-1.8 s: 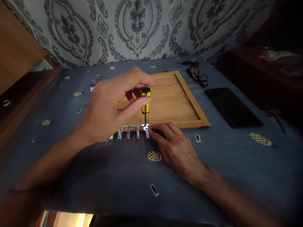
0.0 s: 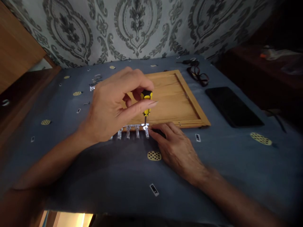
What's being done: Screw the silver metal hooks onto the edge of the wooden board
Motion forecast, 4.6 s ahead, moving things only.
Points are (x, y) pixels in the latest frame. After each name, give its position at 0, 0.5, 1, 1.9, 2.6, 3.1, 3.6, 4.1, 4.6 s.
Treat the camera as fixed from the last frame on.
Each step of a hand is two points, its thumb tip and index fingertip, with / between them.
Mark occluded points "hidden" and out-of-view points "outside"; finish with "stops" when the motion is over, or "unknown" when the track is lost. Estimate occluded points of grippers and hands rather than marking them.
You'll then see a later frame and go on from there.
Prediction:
left hand: (155, 102)/(151, 96) (150, 99)/(149, 92) stops
right hand: (158, 137)/(146, 132) (158, 137)/(146, 132) (158, 137)/(146, 132) (155, 139)/(146, 133) (147, 136)/(146, 135) stops

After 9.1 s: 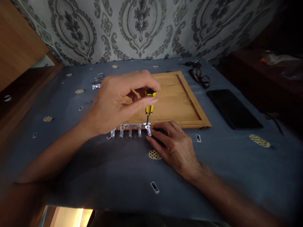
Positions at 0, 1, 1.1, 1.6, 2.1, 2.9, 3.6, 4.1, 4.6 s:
left hand: (156, 99)/(159, 95) (153, 98)/(156, 93) (154, 98)/(156, 93) (151, 95)/(159, 91) (154, 99)/(155, 89) (157, 99)/(157, 95) (154, 101)/(157, 95) (152, 101)/(157, 94) (155, 102)/(155, 96)

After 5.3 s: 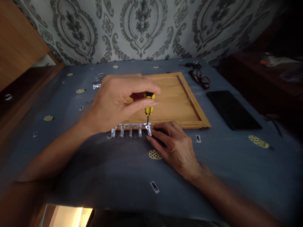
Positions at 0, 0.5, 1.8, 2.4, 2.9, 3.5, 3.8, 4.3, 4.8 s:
left hand: (156, 100)/(160, 97) (156, 103)/(157, 94) (154, 101)/(163, 94) (156, 102)/(165, 95) (163, 104)/(166, 95) (159, 102)/(162, 94) (159, 99)/(161, 94) (161, 100)/(163, 94) (161, 101)/(160, 95)

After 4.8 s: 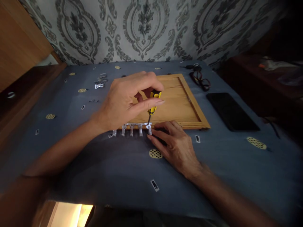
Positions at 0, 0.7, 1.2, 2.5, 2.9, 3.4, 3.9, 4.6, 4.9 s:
yellow and black screwdriver: (153, 105) (151, 105) (152, 104) (153, 101) (153, 101) (154, 101) (154, 102) (158, 104) (159, 108)
left hand: (163, 100)/(162, 94) (161, 98)/(160, 97) (160, 99)/(160, 94) (159, 96)/(162, 90) (160, 94)/(163, 90) (160, 95)/(163, 91) (165, 98)/(164, 95) (168, 101)/(168, 95) (170, 105)/(170, 101)

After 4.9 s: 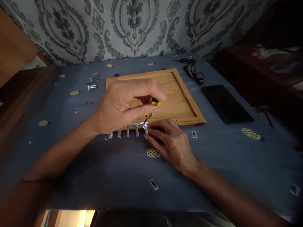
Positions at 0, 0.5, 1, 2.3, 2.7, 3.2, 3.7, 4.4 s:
yellow and black screwdriver: (151, 110) (147, 105) (149, 111) (148, 109) (155, 114) (151, 105) (151, 105) (152, 109)
left hand: (161, 106)/(162, 102) (158, 100)/(157, 96) (164, 109)/(164, 108) (160, 105)/(160, 101) (166, 113)/(163, 106) (158, 104)/(163, 97) (157, 106)/(162, 97) (159, 108)/(164, 101)

